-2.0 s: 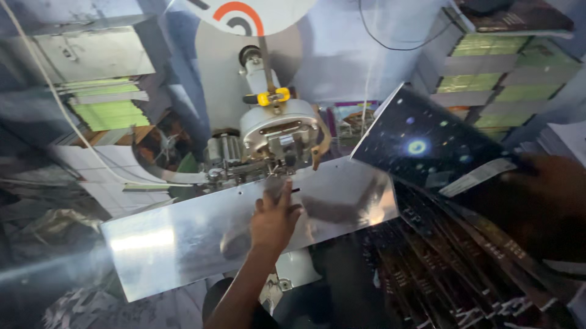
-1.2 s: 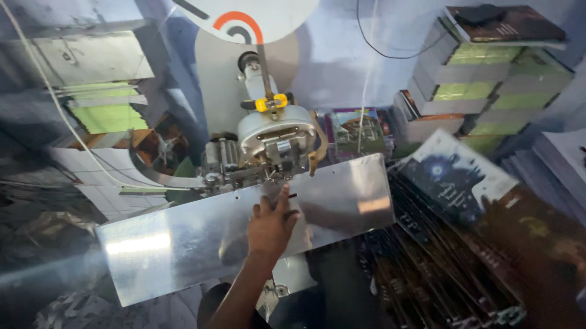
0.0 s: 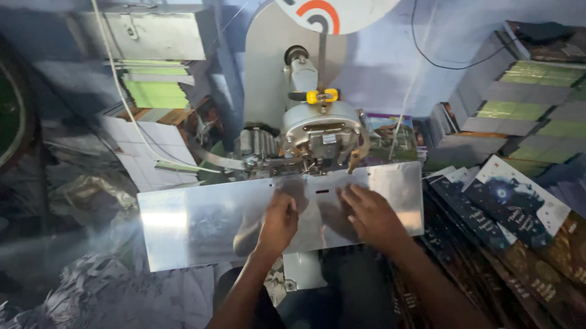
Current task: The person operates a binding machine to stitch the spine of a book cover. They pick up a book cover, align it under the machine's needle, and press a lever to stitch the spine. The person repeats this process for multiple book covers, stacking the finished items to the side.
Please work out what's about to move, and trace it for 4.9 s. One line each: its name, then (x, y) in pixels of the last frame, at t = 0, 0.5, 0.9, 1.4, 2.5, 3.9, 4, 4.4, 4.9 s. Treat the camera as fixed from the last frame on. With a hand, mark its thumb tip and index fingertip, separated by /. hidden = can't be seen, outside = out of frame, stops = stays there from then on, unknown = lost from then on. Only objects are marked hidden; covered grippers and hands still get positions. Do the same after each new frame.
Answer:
left hand: (293, 208)/(294, 205) (253, 221)/(252, 218) (232, 228)/(230, 225) (186, 253)/(178, 242) outside outside outside outside (118, 308)/(116, 282)
right hand: (352, 218)/(348, 192) (289, 219)/(276, 196) (252, 212)/(243, 186) (233, 202)/(239, 177) (233, 202)/(237, 176) outside outside (153, 325)/(149, 313) (167, 311)/(162, 301)

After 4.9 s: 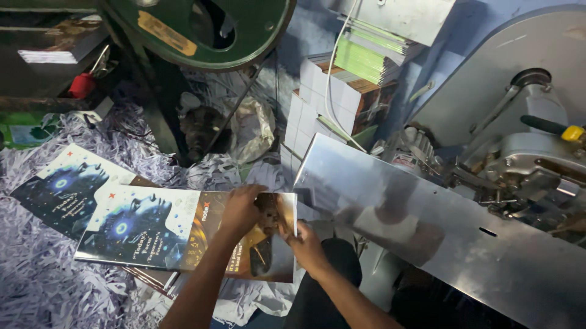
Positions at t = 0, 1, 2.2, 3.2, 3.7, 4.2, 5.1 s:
blue and brown book: (188, 232) (199, 229) (274, 212) (294, 196) (292, 193) (275, 190) (314, 154)
left hand: (256, 209)/(264, 189) (259, 195)/(258, 190) (211, 168)/(186, 163) (150, 164)/(146, 146) (140, 143)/(133, 124) (121, 119)/(113, 102) (212, 89)/(211, 78)
right hand: (283, 235)/(282, 225) (287, 242)/(285, 235) (398, 239)/(386, 238) (447, 214)/(409, 215) (447, 217)/(438, 229) (422, 237)/(413, 229) (422, 194)/(413, 194)

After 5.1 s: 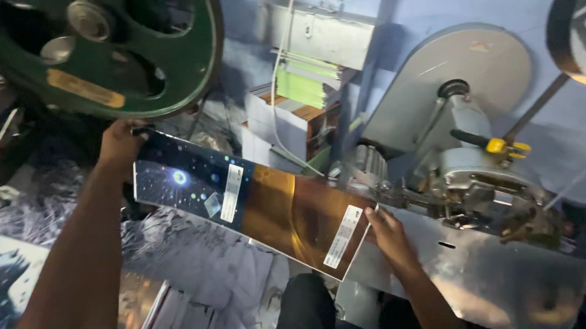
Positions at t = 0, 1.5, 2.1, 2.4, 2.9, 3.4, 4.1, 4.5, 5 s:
blue and brown book: (249, 199) (327, 237) (334, 241) (336, 241) (360, 246) (376, 251) (405, 259) (412, 262) (423, 265)
left hand: (145, 138)/(142, 128) (239, 176)/(243, 163) (245, 177)/(249, 165) (245, 178)/(248, 167) (266, 183)/(269, 169) (281, 186)/(284, 172) (303, 194)/(305, 179) (310, 197)/(314, 180) (316, 201)/(306, 179)
right hand: (370, 215)/(363, 215) (450, 248)/(473, 223) (458, 253)/(468, 225) (462, 255)/(472, 226) (488, 259)/(500, 231) (504, 262)/(516, 235) (461, 249)/(466, 223) (472, 252)/(479, 230) (461, 247)/(475, 229)

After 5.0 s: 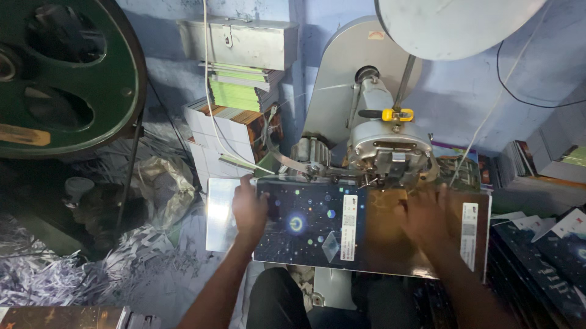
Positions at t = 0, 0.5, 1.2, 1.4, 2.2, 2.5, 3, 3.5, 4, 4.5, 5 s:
blue and brown book: (368, 229) (388, 231) (405, 237) (412, 237) (436, 238) (443, 239) (463, 238) (476, 238) (479, 240) (489, 237) (512, 240)
left hand: (265, 194)/(251, 175) (278, 200)/(281, 190) (294, 201)/(298, 194) (301, 206)/(304, 196) (319, 207)/(325, 198) (322, 211)/(330, 197) (341, 215)/(349, 194) (356, 223)/(363, 198) (357, 223)/(365, 199) (362, 226)/(369, 197) (363, 227)/(367, 197)
right hand: (398, 206)/(407, 188) (392, 206)/(399, 185) (392, 207)/(403, 181) (391, 210)/(392, 185) (411, 210)/(414, 190) (404, 211)/(411, 188) (390, 206)/(395, 185) (403, 207)/(411, 189) (412, 215)/(413, 191) (463, 227)/(453, 186) (488, 222)/(479, 194)

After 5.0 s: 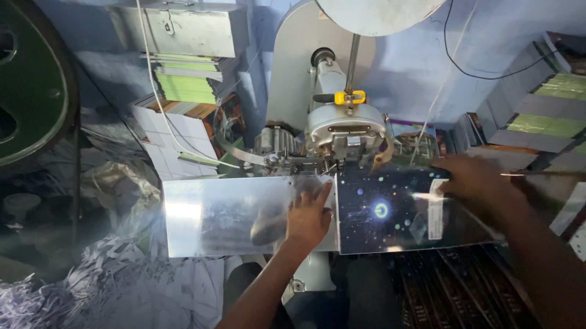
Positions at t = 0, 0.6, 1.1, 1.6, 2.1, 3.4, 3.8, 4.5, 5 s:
blue and brown book: (458, 210) (502, 204) (574, 202) outside (563, 253) (484, 237) (484, 237) hidden hidden
left hand: (328, 213)/(329, 183) (330, 214)/(328, 182) (333, 215)/(331, 182) (332, 216)/(331, 182) (332, 218)/(330, 184) (265, 231)/(255, 200) (213, 238)/(196, 212) (107, 303)/(83, 282) outside
right hand: (442, 195)/(433, 169) (501, 194)/(509, 182) (583, 220)/outside (579, 234)/outside (485, 230)/(501, 204) (309, 220)/(303, 193) (268, 212)/(260, 187) (228, 203)/(231, 171) (231, 204)/(234, 171)

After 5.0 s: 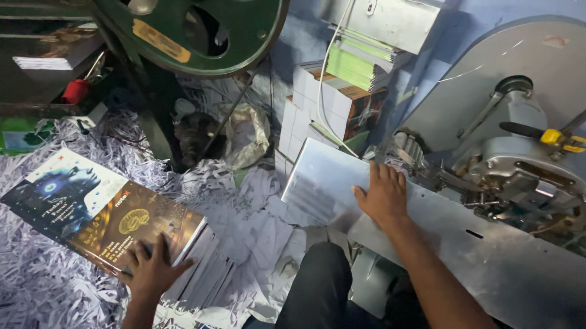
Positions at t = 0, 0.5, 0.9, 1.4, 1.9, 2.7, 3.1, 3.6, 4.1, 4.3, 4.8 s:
blue and brown book: (103, 212) (103, 212) (105, 210) (105, 212) (123, 218) (156, 232) (164, 232) (177, 232) stops
left hand: (194, 262)/(161, 235) (188, 268)/(167, 233) (156, 261)/(134, 260) (154, 263)/(122, 270) (178, 253)/(177, 245) (236, 263)/(244, 264) (230, 229)/(227, 227) (240, 209)/(242, 187) (238, 201)/(237, 189) (243, 204)/(240, 195) (240, 209)/(237, 199)
right hand: (354, 189)/(372, 162) (354, 188)/(372, 161) (354, 187)/(373, 159) (352, 189)/(373, 160) (285, 229)/(293, 201) (250, 241)/(249, 232) (262, 238)/(262, 225) (275, 236)/(275, 226) (276, 235)/(278, 225) (275, 234)/(281, 210) (273, 252)/(271, 245)

